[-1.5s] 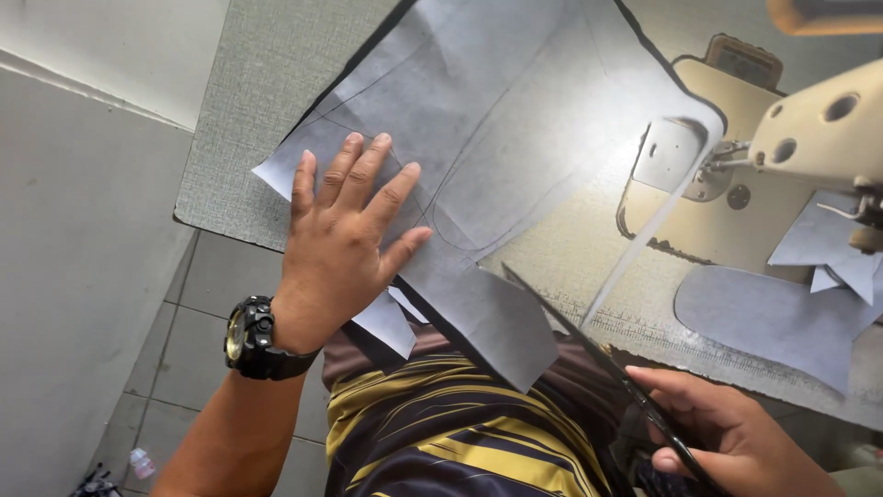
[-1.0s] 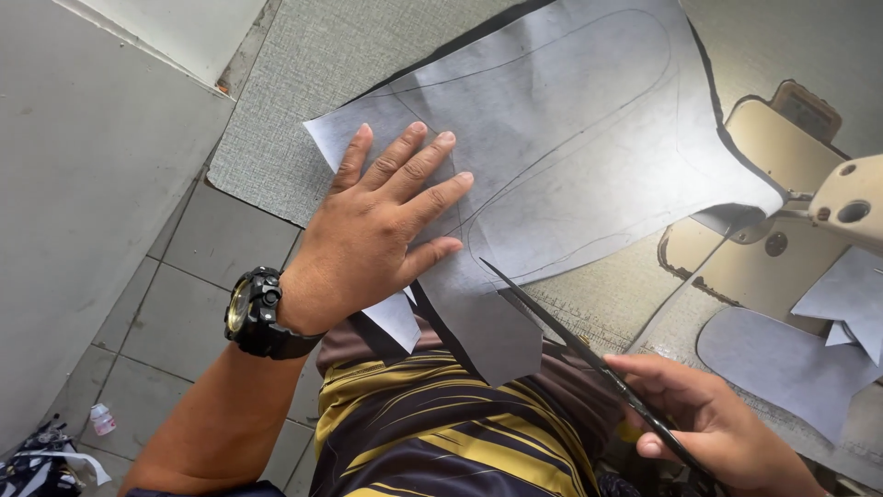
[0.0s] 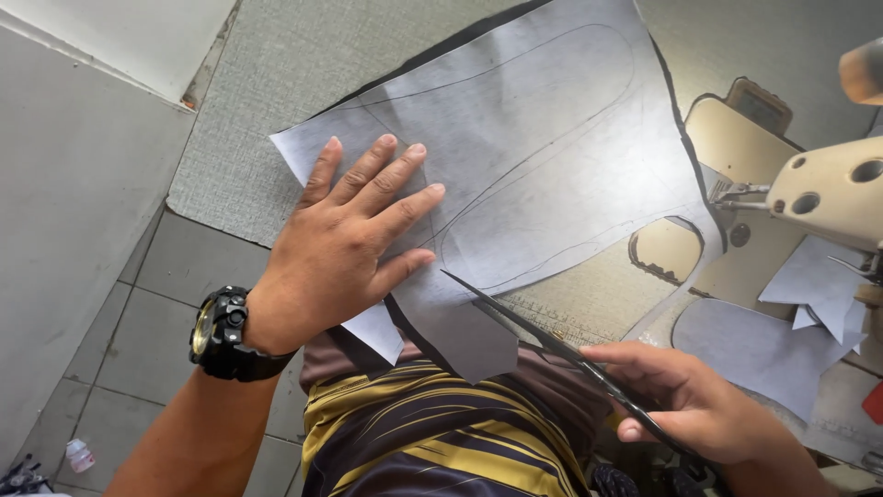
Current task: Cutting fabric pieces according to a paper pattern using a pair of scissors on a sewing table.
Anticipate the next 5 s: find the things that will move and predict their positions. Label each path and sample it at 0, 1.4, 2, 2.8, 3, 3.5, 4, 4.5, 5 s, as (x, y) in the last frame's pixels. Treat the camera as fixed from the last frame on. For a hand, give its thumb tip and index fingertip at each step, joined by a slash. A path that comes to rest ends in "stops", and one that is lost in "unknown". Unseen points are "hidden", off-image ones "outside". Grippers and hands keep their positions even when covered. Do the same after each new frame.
black scissors: (570, 355) (562, 353) (537, 358) (520, 363) (517, 363) (522, 364) (529, 365) (531, 367) (536, 370)
black fabric with paper pattern sheet: (499, 179) (496, 186) (496, 176) (494, 174) (492, 177) (492, 179) (489, 180) (487, 186) (471, 189)
left hand: (432, 254)/(440, 191) (435, 257)/(439, 192) (426, 240)/(439, 191) (429, 251)/(435, 205) (430, 256)/(436, 210) (432, 261)/(438, 211) (442, 286)/(442, 231) (440, 292)/(445, 242) (450, 245)/(457, 204)
right hand: (617, 427)/(578, 353) (614, 428)/(575, 357) (581, 454)/(558, 374) (552, 469)/(544, 387) (545, 467)/(538, 382) (552, 469)/(543, 387) (554, 470)/(550, 386) (556, 472)/(550, 388) (559, 473)/(555, 395)

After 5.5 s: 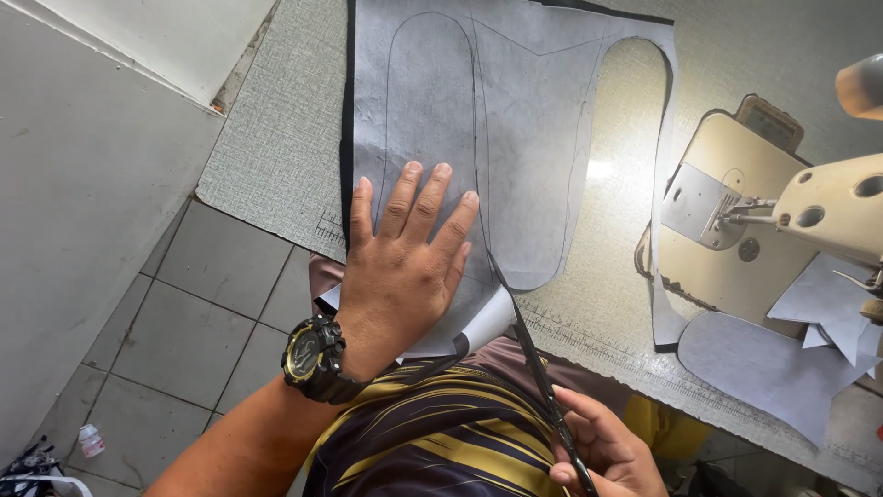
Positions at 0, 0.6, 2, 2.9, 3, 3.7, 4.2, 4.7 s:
black scissors: (537, 367) (536, 365) (530, 331) (521, 297) (519, 287) (525, 267) (520, 250) (512, 229)
black fabric with paper pattern sheet: (480, 191) (476, 197) (475, 220) (480, 225) (478, 223) (476, 221) (472, 222) (469, 224)
left hand: (466, 242)/(474, 197) (473, 258)/(476, 215) (477, 286)/(476, 242) (463, 198)/(460, 146) (462, 197)/(459, 144) (463, 201)/(458, 144) (449, 137)/(457, 85) (452, 144)/(442, 73)
right hand: (552, 469)/(554, 390) (544, 467)/(552, 389) (511, 420)/(527, 349) (525, 383)/(533, 319) (526, 374)/(531, 310) (539, 358)/(542, 290) (533, 341)/(537, 274) (529, 321)/(528, 255)

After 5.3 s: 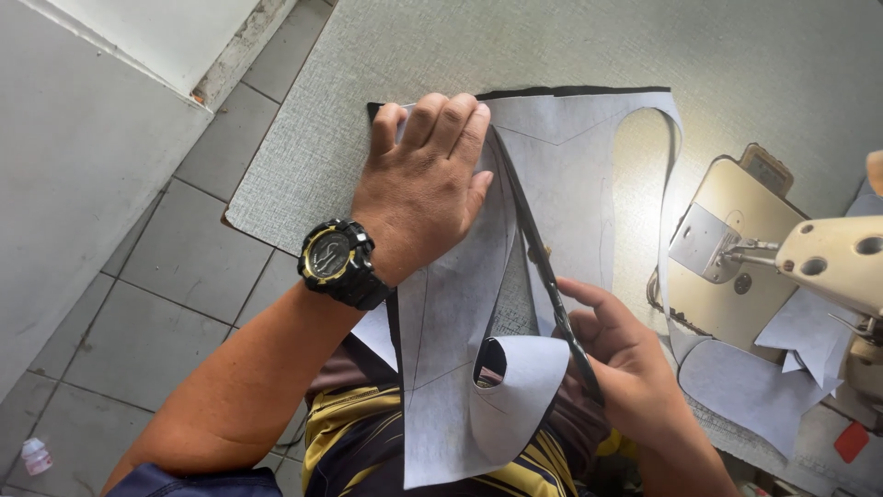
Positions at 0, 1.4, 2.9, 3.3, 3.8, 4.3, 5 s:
black scissors: (541, 257) (609, 388) (585, 414) (593, 403) (593, 390) (594, 387) (579, 377)
black fabric with paper pattern sheet: (499, 261) (519, 259) (510, 247) (507, 249) (499, 253) (499, 254) (499, 268)
left hand: (487, 179)/(483, 107) (568, 285)/(538, 206) (547, 291)/(542, 197) (539, 301)/(541, 206) (536, 317)/(541, 225) (537, 317)/(541, 226) (539, 334)/(542, 242)
right hand: (559, 352)/(556, 284) (595, 477)/(605, 410) outside/(595, 441) outside/(602, 429) (606, 493)/(603, 415) (609, 489)/(600, 411) (574, 472)/(587, 401)

